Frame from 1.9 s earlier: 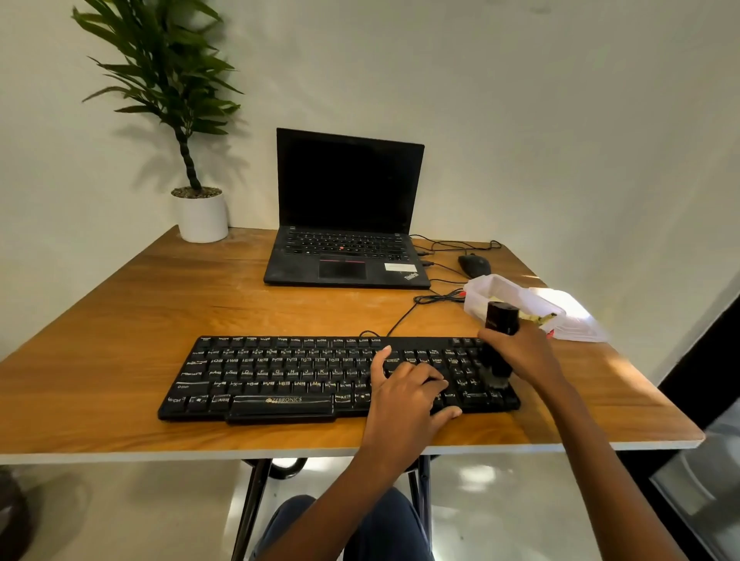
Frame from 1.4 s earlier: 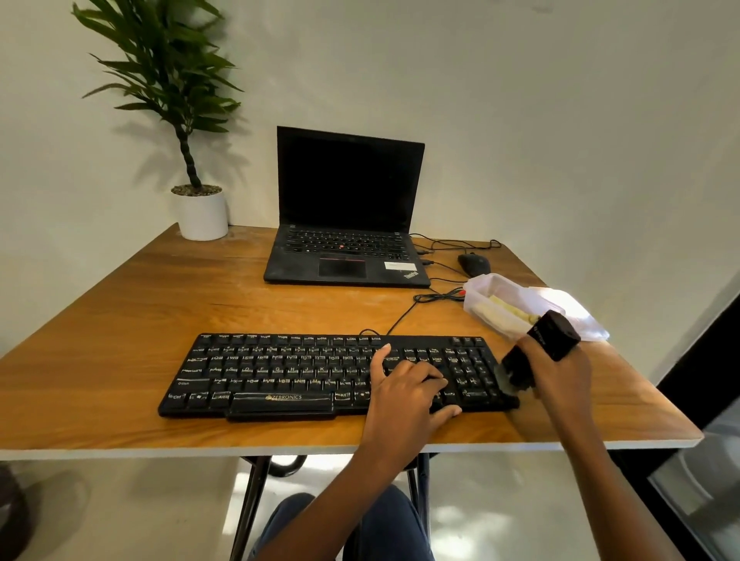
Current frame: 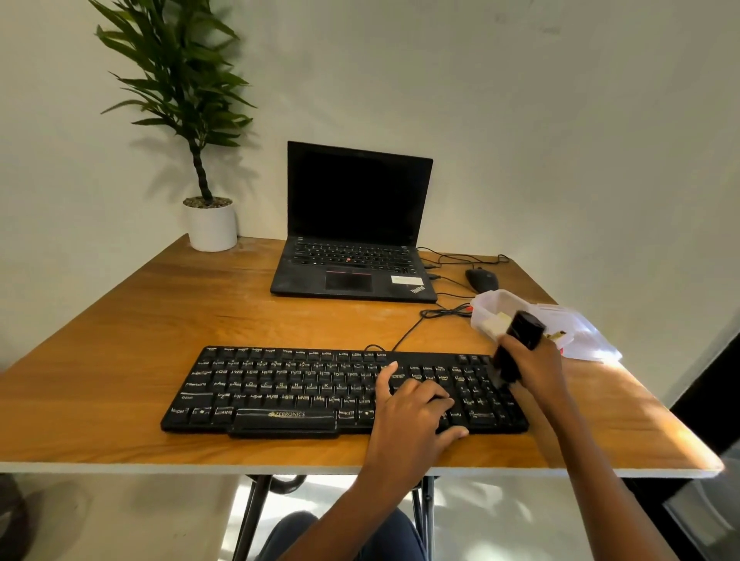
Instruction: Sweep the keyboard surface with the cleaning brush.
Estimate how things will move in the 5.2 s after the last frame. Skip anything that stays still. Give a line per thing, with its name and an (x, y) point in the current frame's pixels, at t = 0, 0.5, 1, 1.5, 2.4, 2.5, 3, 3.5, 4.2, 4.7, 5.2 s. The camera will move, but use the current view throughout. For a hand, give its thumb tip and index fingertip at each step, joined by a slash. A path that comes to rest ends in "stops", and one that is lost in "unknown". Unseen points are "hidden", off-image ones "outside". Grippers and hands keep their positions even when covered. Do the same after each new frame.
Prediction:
black cleaning brush: (516, 347) (512, 337) (487, 334) (491, 334) (496, 347) (500, 344) (499, 346) (497, 341) (495, 342) (497, 354) (499, 351)
right hand: (498, 336)/(501, 338) (493, 325)/(501, 317) (468, 326)/(476, 327) (471, 325)/(482, 324) (478, 333)/(486, 332) (483, 332)/(492, 329) (479, 336)/(489, 336) (479, 332)/(490, 335) (479, 330)/(488, 324) (477, 344)/(487, 340) (479, 340)/(486, 341)

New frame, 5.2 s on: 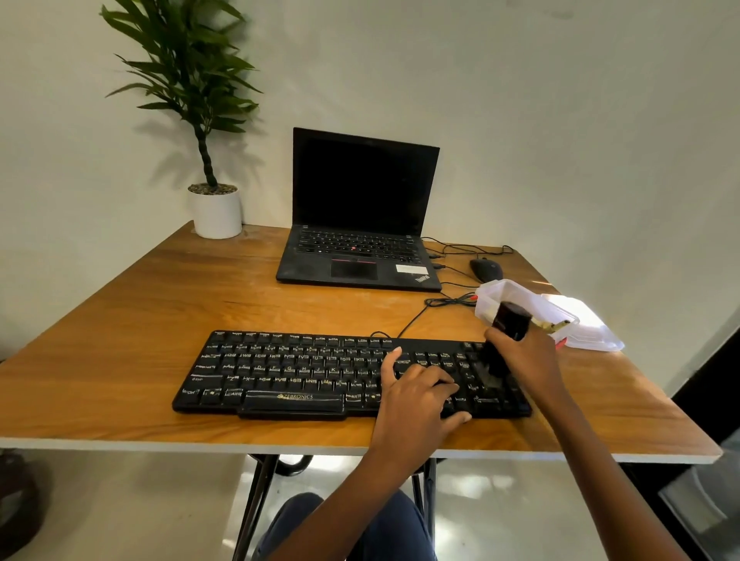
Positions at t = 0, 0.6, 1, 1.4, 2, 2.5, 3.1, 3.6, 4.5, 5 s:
black cleaning brush: (504, 339) (506, 334) (508, 335) (508, 350) (507, 351) (515, 340) (521, 345) (520, 377) (515, 367) (517, 368)
right hand: (484, 327)/(491, 329) (487, 321)/(496, 317) (486, 326)/(496, 320) (487, 332)/(495, 334) (489, 332)/(497, 335) (494, 327)/(503, 323) (501, 331)/(510, 326) (499, 357)/(506, 357) (492, 352)/(499, 349) (492, 355)/(498, 353)

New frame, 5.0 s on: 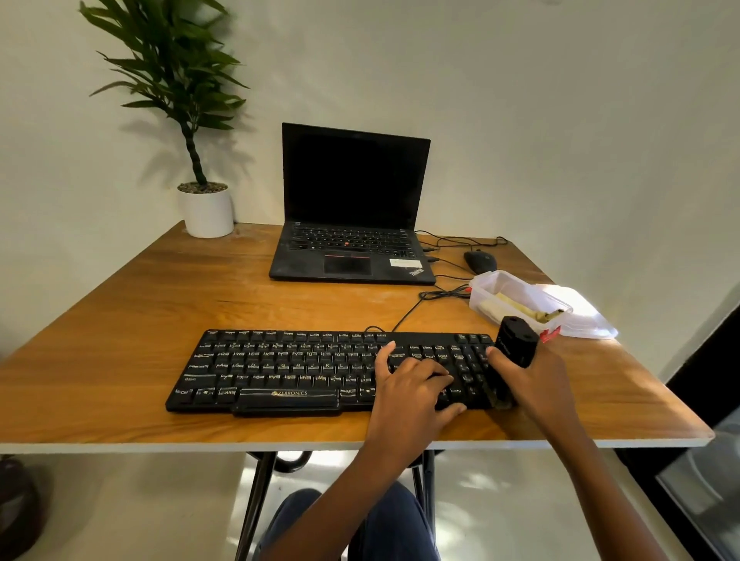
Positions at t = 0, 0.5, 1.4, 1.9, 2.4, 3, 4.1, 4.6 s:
black cleaning brush: (510, 359) (489, 318) (502, 310) (525, 364) (474, 316) (467, 318) (472, 317) (478, 319)
right hand: (485, 346)/(492, 344) (469, 309)/(477, 309) (484, 298)/(492, 297) (501, 351)/(506, 355) (455, 310)/(469, 304) (448, 311)/(460, 306) (453, 313)/(467, 305) (456, 318)/(467, 310)

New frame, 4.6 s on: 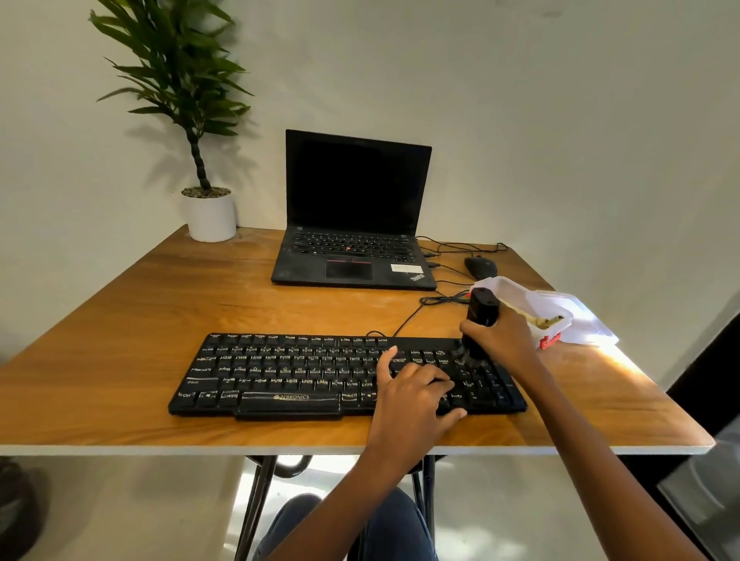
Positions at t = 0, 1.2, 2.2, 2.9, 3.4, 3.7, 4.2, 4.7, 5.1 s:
black cleaning brush: (479, 325) (477, 325) (481, 332) (480, 342) (480, 343) (486, 346) (486, 339) (490, 365) (479, 311)
right hand: (456, 323)/(467, 316) (459, 317)/(468, 316) (460, 325)/(469, 321) (458, 335)/(468, 330) (460, 337)/(469, 341) (465, 340)/(475, 338) (465, 331)/(473, 329) (464, 360)/(471, 357) (459, 299)/(471, 297)

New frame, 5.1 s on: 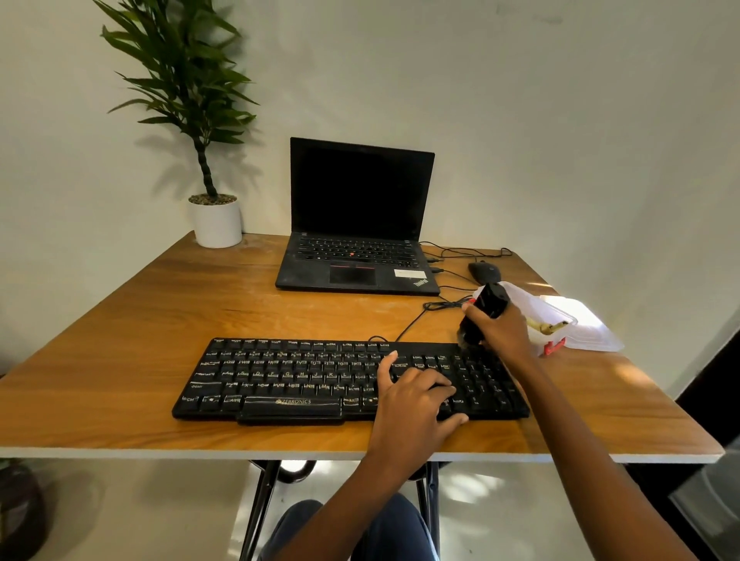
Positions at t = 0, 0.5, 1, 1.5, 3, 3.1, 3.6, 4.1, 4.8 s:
black cleaning brush: (482, 316) (506, 324) (543, 376) (487, 333) (459, 344) (464, 334) (449, 325) (450, 332) (468, 333)
left hand: (475, 417)/(460, 398) (475, 414)/(460, 398) (475, 415)/(459, 399) (433, 418)/(417, 391) (442, 416)/(429, 397) stops
right hand: (462, 304)/(474, 302) (483, 314)/(492, 309) (517, 358)/(526, 362) (477, 316)/(484, 311) (441, 327)/(448, 329) (448, 316)/(455, 316) (431, 310)/(443, 309) (433, 320)/(443, 322) (451, 318)/(460, 316)

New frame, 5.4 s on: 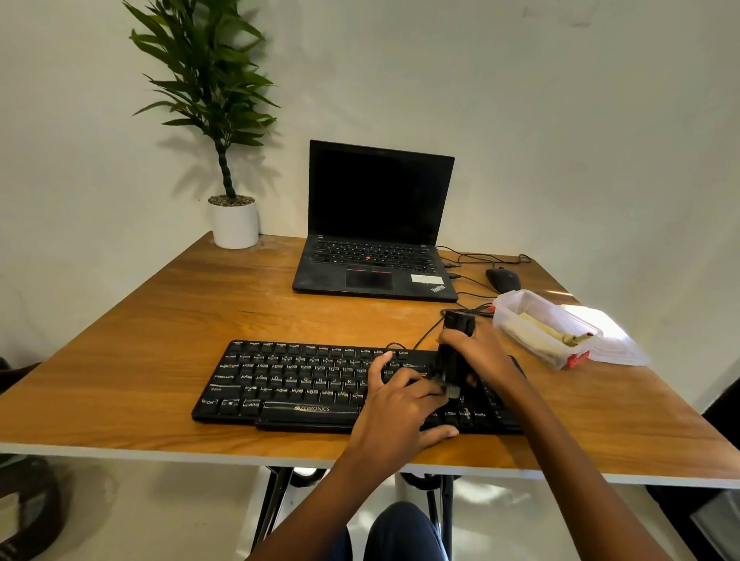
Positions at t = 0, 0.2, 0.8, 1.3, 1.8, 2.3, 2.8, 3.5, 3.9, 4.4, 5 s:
black cleaning brush: (453, 350) (454, 332) (467, 339) (450, 341) (462, 342) (495, 356) (512, 387) (514, 382) (501, 396) (491, 383) (492, 380)
right hand: (435, 333)/(441, 339) (437, 319)/(447, 319) (448, 326)/(457, 322) (434, 327)/(440, 327) (445, 330)/(452, 329) (475, 340)/(489, 343) (492, 368)/(500, 370) (496, 358)/(503, 361) (478, 372)/(486, 372) (471, 363)/(481, 372) (474, 364)/(483, 371)

